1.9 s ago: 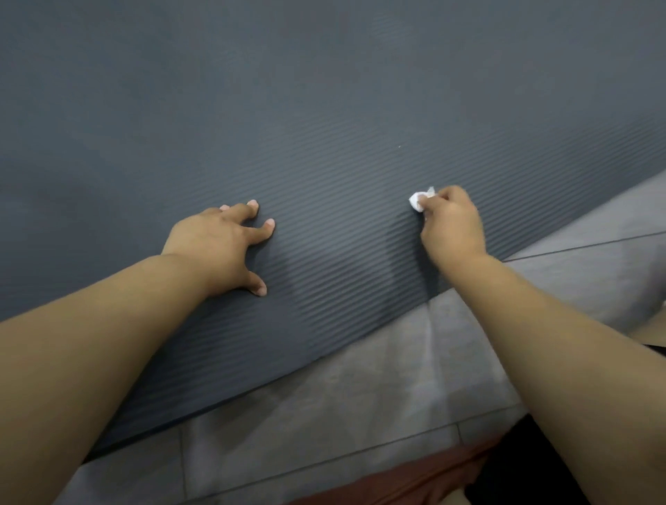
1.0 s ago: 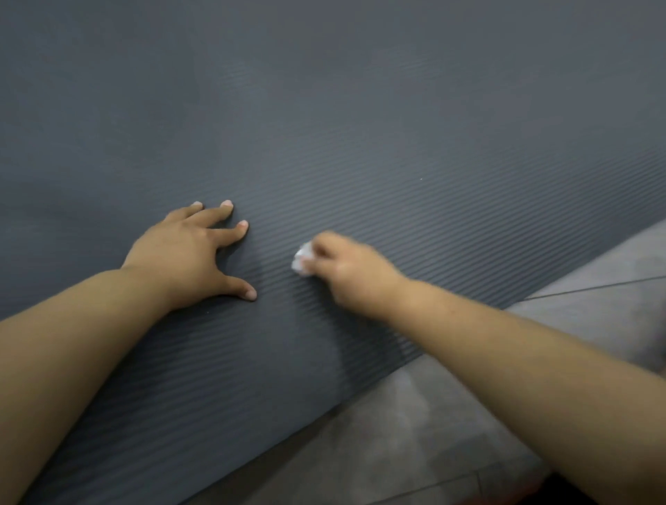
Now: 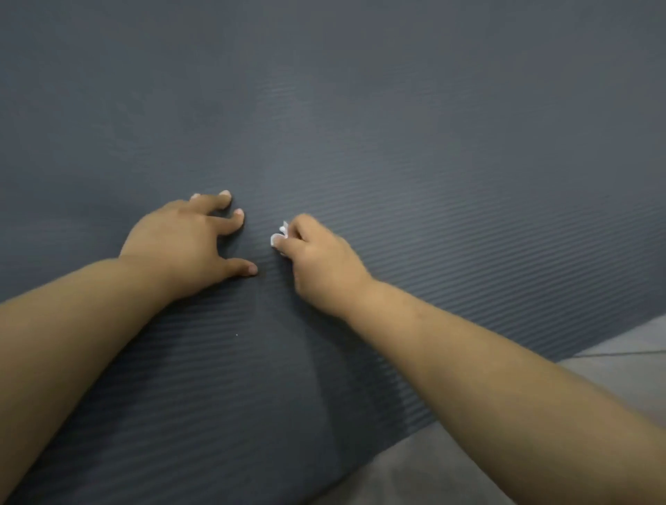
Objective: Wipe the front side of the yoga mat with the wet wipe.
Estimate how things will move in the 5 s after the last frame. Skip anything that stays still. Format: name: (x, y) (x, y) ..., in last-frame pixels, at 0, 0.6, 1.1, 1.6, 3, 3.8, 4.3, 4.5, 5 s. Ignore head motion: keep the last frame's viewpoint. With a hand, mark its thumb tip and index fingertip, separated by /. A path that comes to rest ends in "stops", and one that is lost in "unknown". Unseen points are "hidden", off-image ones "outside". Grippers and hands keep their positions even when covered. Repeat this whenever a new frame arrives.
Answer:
gray ribbed yoga mat: (354, 187) (354, 187) (354, 187) (354, 187) (354, 187) (387, 191) (460, 246) (448, 302) (448, 302)
crumpled white wet wipe: (279, 236) (290, 176) (266, 188) (330, 258) (314, 439) (490, 391) (510, 393) (517, 377) (355, 461)
left hand: (263, 263)/(249, 206) (256, 263)/(244, 205) (255, 265)/(236, 209) (250, 261)/(229, 224) (247, 397)/(246, 338) (336, 442)/(326, 388) (369, 445)/(363, 385) (373, 441)/(362, 361) (348, 408)/(352, 355)
right hand: (291, 260)/(281, 249) (295, 185)/(291, 183) (279, 196)/(269, 184) (342, 271)/(336, 258) (326, 464)/(322, 443) (485, 407)/(478, 392) (534, 414)/(509, 368) (518, 373)/(530, 362) outside/(368, 479)

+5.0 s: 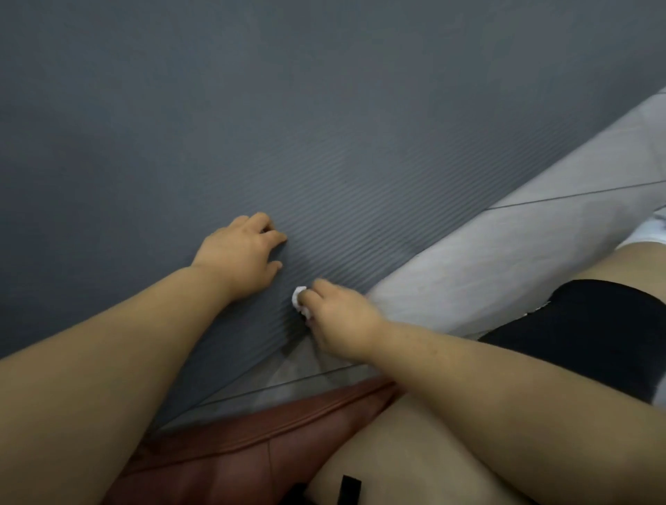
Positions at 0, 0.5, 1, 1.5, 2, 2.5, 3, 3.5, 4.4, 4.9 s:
crumpled white wet wipe: (300, 300) (346, 243) (390, 187) (390, 174) (351, 167) (283, 205) (242, 222) (205, 179) (299, 73) (193, 152)
left hand: (286, 260)/(287, 227) (272, 254)/(263, 215) (263, 245)/(243, 186) (254, 240)/(231, 172) (243, 220)/(229, 170) (208, 193)/(194, 159) (207, 189)/(196, 155) (169, 169)/(153, 132) (153, 154)/(148, 119) (147, 154)/(139, 124)
right hand: (316, 327)/(310, 309) (350, 248)/(348, 239) (388, 199)/(388, 189) (394, 187)/(391, 171) (360, 170)/(354, 156) (303, 216)/(288, 210) (263, 236)/(247, 222) (217, 192)/(201, 170) (308, 79)/(303, 71) (215, 163)/(199, 150)

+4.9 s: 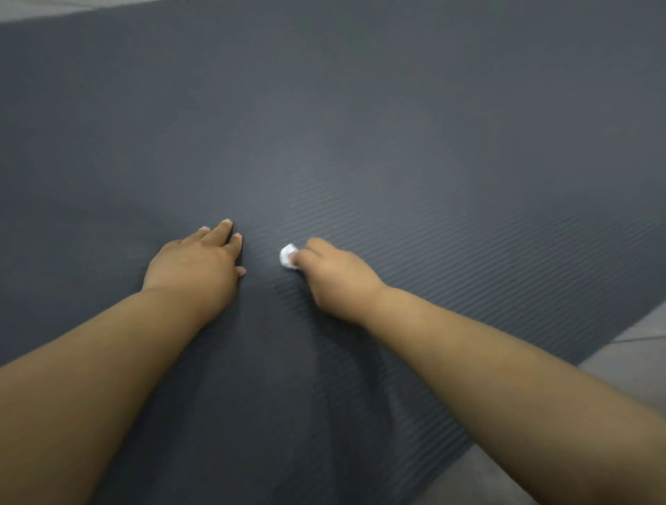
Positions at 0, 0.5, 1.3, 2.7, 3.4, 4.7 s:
gray ribbed yoga mat: (349, 203) (349, 203) (349, 203) (346, 227) (447, 190) (534, 204)
crumpled white wet wipe: (289, 256) (287, 365) (425, 376) (431, 402) (537, 326) (576, 353)
left hand: (246, 260)/(241, 223) (276, 338)/(264, 278) (278, 371)/(272, 333) (333, 451)/(321, 382) (418, 387)/(411, 327) (459, 347)/(498, 272)
right hand: (312, 270)/(295, 252) (303, 401)/(290, 373) (439, 397)/(431, 367) (456, 444)/(446, 424) (551, 363)/(535, 331) (558, 356)/(570, 347)

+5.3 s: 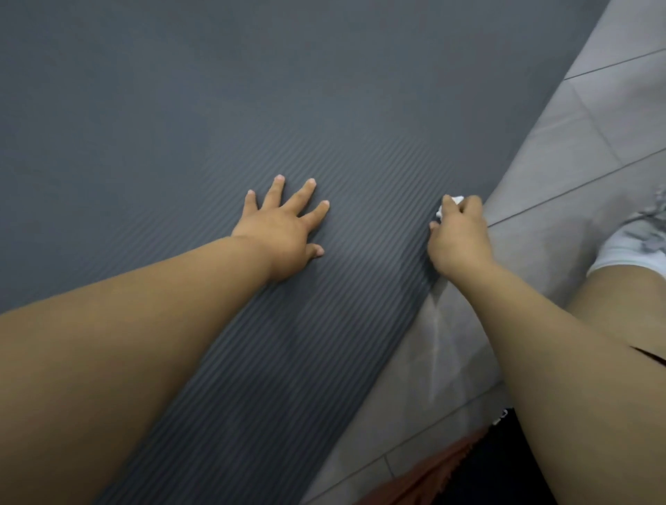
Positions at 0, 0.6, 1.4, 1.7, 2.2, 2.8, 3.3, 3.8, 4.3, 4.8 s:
crumpled white wet wipe: (450, 206) (355, 297) (305, 381) (269, 431) (257, 378) (202, 400) (187, 398) (179, 353) (170, 303) (167, 268)
left hand: (325, 243)/(326, 195) (239, 361)/(240, 295) (211, 459)/(212, 376) (196, 416)/(196, 342) (197, 386)/(200, 308) (165, 371)/(159, 280) (141, 367)/(140, 273) (131, 354)/(125, 268) (98, 339)/(104, 257) (75, 339)/(69, 249)
right hand: (437, 218)/(446, 206) (357, 305)/(354, 300) (313, 390)/(304, 374) (289, 451)/(280, 440) (281, 412)/(263, 400) (222, 411)/(214, 401) (199, 409)/(199, 398) (192, 372)/(186, 360) (184, 319)/(171, 308) (176, 284)/(170, 277)

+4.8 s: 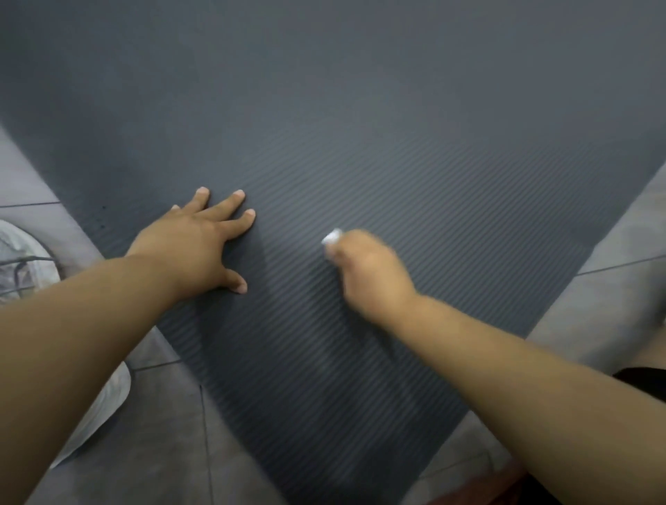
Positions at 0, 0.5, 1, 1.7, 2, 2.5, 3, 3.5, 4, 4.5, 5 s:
crumpled white wet wipe: (332, 239) (340, 204) (342, 170) (264, 217) (359, 113) (349, 132) (301, 165) (247, 188) (285, 210) (288, 255) (244, 331)
left hand: (253, 283)/(255, 202) (253, 281)/(254, 200) (254, 282)/(255, 199) (232, 284)/(215, 186) (209, 255)/(167, 170) (202, 255)/(169, 171) (151, 257)/(166, 180) (134, 243)/(150, 182) (169, 246)/(176, 196) (186, 252)/(187, 202) (184, 252)/(191, 210)
right hand: (340, 256)/(330, 248) (345, 210)/(341, 209) (346, 173)/(341, 164) (282, 222)/(267, 215) (364, 123)/(356, 134) (355, 128)/(355, 126) (306, 165)/(303, 158) (251, 193)/(252, 189) (286, 217)/(285, 209) (298, 265)/(293, 257) (260, 344)/(243, 330)

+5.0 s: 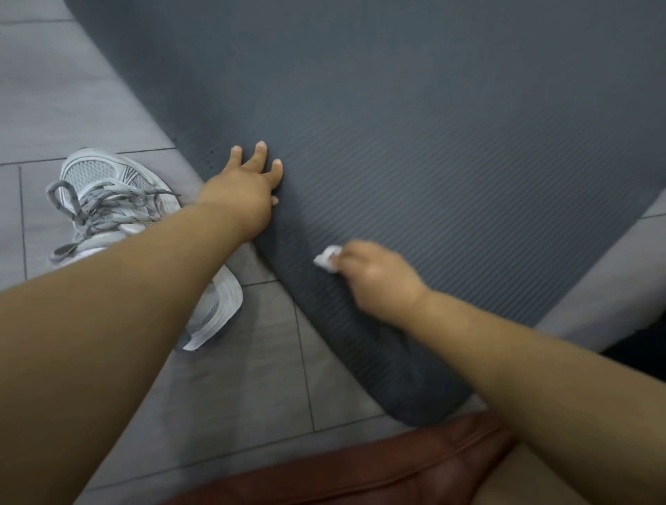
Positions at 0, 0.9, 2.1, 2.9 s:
crumpled white wet wipe: (329, 258) (371, 294) (386, 355) (481, 290)
left hand: (276, 190)/(278, 154) (315, 229)/(318, 195) (347, 249)/(343, 208) (411, 282)/(404, 229)
right hand: (343, 269)/(327, 258) (384, 312)/(369, 292) (401, 364)/(392, 351) (487, 305)/(482, 296)

